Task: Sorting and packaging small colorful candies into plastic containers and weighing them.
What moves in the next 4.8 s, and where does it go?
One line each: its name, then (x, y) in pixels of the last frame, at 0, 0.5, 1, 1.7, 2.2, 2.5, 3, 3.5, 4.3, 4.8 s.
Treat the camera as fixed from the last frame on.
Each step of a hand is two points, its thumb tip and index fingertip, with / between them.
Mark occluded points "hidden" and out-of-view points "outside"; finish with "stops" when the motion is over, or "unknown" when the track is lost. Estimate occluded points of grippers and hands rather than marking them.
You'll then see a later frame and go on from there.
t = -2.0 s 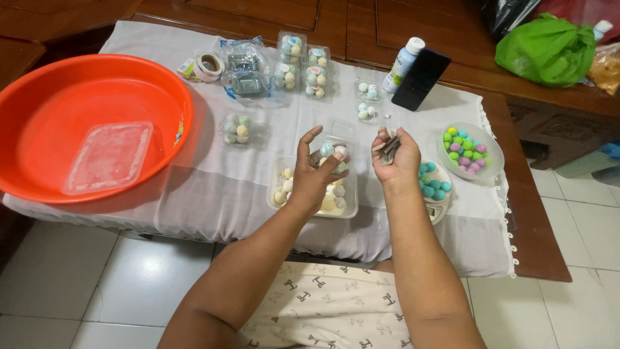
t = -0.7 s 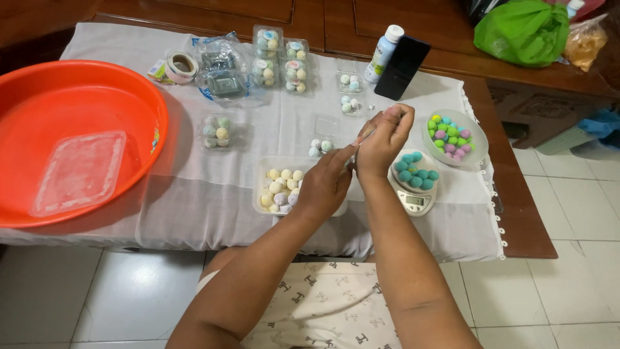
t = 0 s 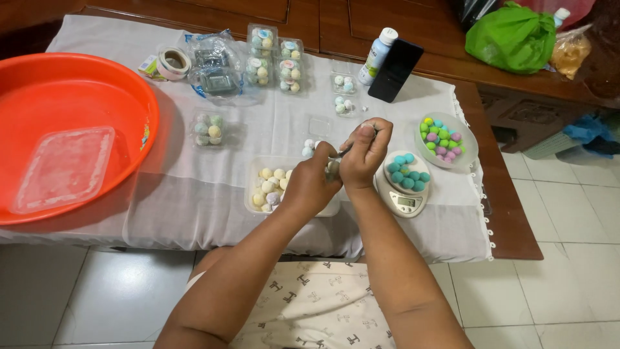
metal stapler: (349, 147) (382, 140) (375, 140) (358, 164) (354, 177) stops
small clear clamshell candy box: (332, 169) (326, 153) (343, 160) (301, 153) (174, 96) (192, 108) (205, 116) stops
small clear clamshell candy box: (312, 147) (312, 147) (312, 147) (312, 147) (312, 147) (312, 147) (312, 147) (312, 147) (311, 146) (297, 133)
left hand: (338, 179)/(332, 159) (329, 161)/(320, 146) (347, 169)/(347, 140) (299, 149)/(279, 132) (183, 98)/(150, 80) (197, 101)/(191, 92) (213, 107)/(203, 96) (226, 129)/(207, 101) (293, 136)/(291, 139) (282, 121)/(282, 123)
right hand: (373, 126)/(362, 128) (423, 120)/(416, 122) (400, 120)/(394, 120) (359, 137)/(367, 135) (346, 141)/(365, 122) (345, 140)/(363, 123) (345, 137)/(361, 121) (343, 137)/(360, 118) (347, 135)/(358, 124) (314, 178)/(313, 171)

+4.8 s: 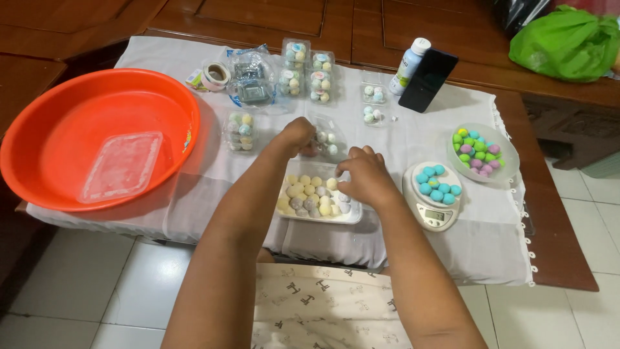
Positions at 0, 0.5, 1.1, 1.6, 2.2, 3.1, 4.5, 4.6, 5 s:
metal stapler: (379, 186) (379, 186) (379, 186) (379, 186) (379, 186) (384, 179) (394, 144) (393, 145) (401, 144)
small clear clamshell candy box: (326, 142) (308, 137) (304, 147) (321, 156) (333, 167) (325, 146) (374, 170) (375, 170) (357, 168)
pale yellow candy ball: hidden hidden hidden (331, 161) (342, 168) (319, 140) hidden hidden (364, 164)
left hand: (314, 129)/(314, 132) (294, 126)/(295, 126) (292, 137)/(292, 137) (307, 144)/(307, 145) (313, 139)/(324, 146) (332, 147)/(315, 125) (371, 173)/(381, 148) (373, 173)/(384, 148) (362, 182)/(364, 154)
right hand: (341, 186)/(341, 179) (335, 188)/(339, 179) (336, 184)/(341, 179) (337, 155)/(342, 146) (352, 164)/(359, 140) (388, 168)/(387, 151) (427, 123)/(419, 118) (429, 121)/(418, 119) (440, 127)/(435, 123)

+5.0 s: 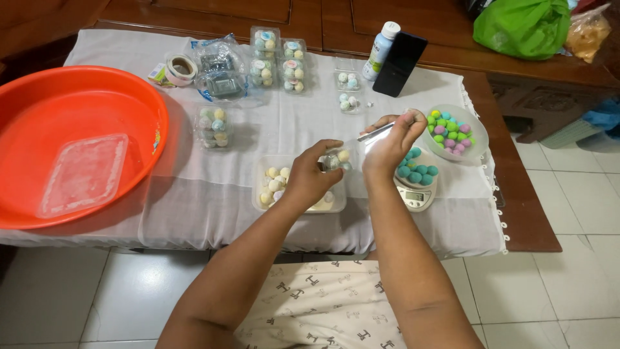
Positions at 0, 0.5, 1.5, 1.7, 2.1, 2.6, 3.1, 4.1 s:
metal stapler: (378, 133) (349, 147) (383, 136) (378, 136) (367, 147) (355, 170) (355, 178) (355, 178)
small clear clamshell candy box: (336, 160) (338, 164) (355, 158) (356, 161) (323, 141) hidden hidden (247, 144)
small clear clamshell candy box: (348, 102) (348, 102) (348, 102) (348, 102) (348, 102) (348, 102) (348, 102) (338, 111)
pale yellow candy ball: (343, 155) hidden hidden hidden (321, 142) hidden hidden (251, 148)
left hand: (342, 173)/(341, 145) (343, 176)/(338, 157) (358, 167)/(359, 136) (356, 167)/(363, 140) (328, 156)/(313, 132) (277, 126)/(277, 117) (288, 137)/(285, 127) (327, 122)/(323, 122)
right hand: (415, 114)/(409, 110) (378, 114)/(367, 116) (414, 119)/(411, 115) (416, 112)/(405, 112) (382, 117)/(381, 120) (346, 159)/(355, 147) (350, 151)/(363, 138) (359, 137)/(369, 128)

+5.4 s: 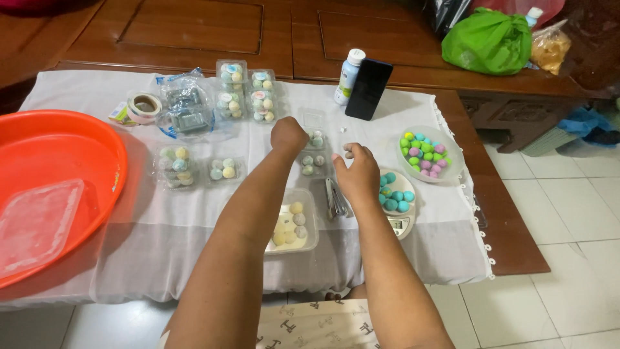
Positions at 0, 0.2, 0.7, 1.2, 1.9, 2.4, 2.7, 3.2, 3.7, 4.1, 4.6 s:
small clear clamshell candy box: (314, 139) (310, 139) (293, 168) (188, 282) (146, 288) (148, 283) (146, 286) (148, 286) (154, 285) (139, 326) (132, 326)
pale yellow candy ball: hidden hidden hidden hidden hidden hidden hidden hidden (290, 199) (256, 226) (257, 220)
left hand: (298, 135)/(293, 135) (294, 137)/(291, 140) (283, 155)/(283, 154) (238, 171)/(252, 181) (197, 176)/(223, 173) (189, 180)/(223, 172) (194, 179)/(226, 172) (196, 180)/(226, 173) (192, 181)/(228, 174) (207, 182)/(243, 174) (209, 182)/(248, 173)
right hand: (335, 159)/(345, 152) (334, 159)/(344, 150) (325, 162)/(329, 156) (286, 193)/(287, 170) (294, 210)/(304, 207) (286, 219)/(291, 214) (281, 225)/(289, 215) (288, 214)/(293, 207) (290, 207)/(301, 198) (262, 222)/(265, 206) (265, 209)/(269, 210)

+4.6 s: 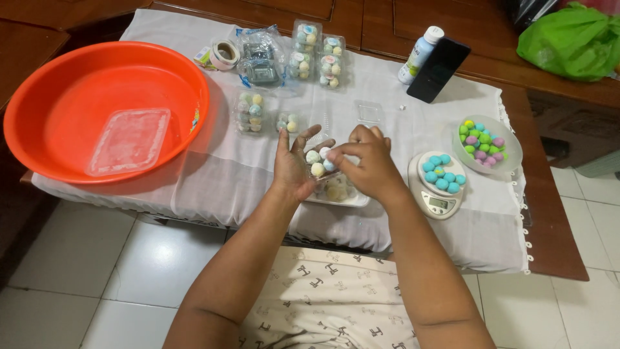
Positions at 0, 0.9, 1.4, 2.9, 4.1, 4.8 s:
metal stapler: hidden (384, 166) (396, 140) (403, 138) (394, 139) (398, 140)
small clear clamshell candy box: (322, 162) (317, 152) (330, 151) (363, 165) stops
pale yellow candy ball: (318, 170) (317, 160) (338, 149) hidden hidden hidden
left hand: (283, 126)/(316, 126) (318, 135)/(312, 139) (332, 144)/(316, 137) (366, 170)/(362, 140) (361, 180)/(354, 153) (360, 177)/(356, 155)
right hand: (332, 158)/(334, 161) (386, 161)/(390, 143) (399, 117)/(398, 118) (418, 120)/(424, 115) (421, 120)/(415, 119) (436, 118)/(425, 115)

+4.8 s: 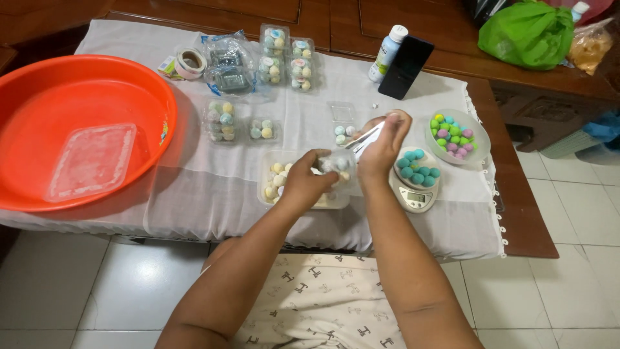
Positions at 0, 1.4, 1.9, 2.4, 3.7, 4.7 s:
metal stapler: (366, 139) (368, 142) (362, 177) (362, 177) (362, 177) hidden
small clear clamshell candy box: (344, 134) (344, 134) (344, 134) (344, 134) (343, 126) (274, 161)
small clear clamshell candy box: (337, 165) (329, 162) (271, 103) (268, 118) (260, 126) (260, 126)
left hand: (335, 178)/(329, 156) (335, 175)/(317, 151) (279, 106)/(272, 90) (267, 110)/(272, 108) (322, 110)/(322, 110) (247, 128)/(270, 130)
right hand: (402, 115)/(392, 113) (387, 112)/(383, 116) (355, 143)/(369, 129) (357, 135)/(372, 120) (368, 133)/(374, 128) (319, 189)/(323, 183)

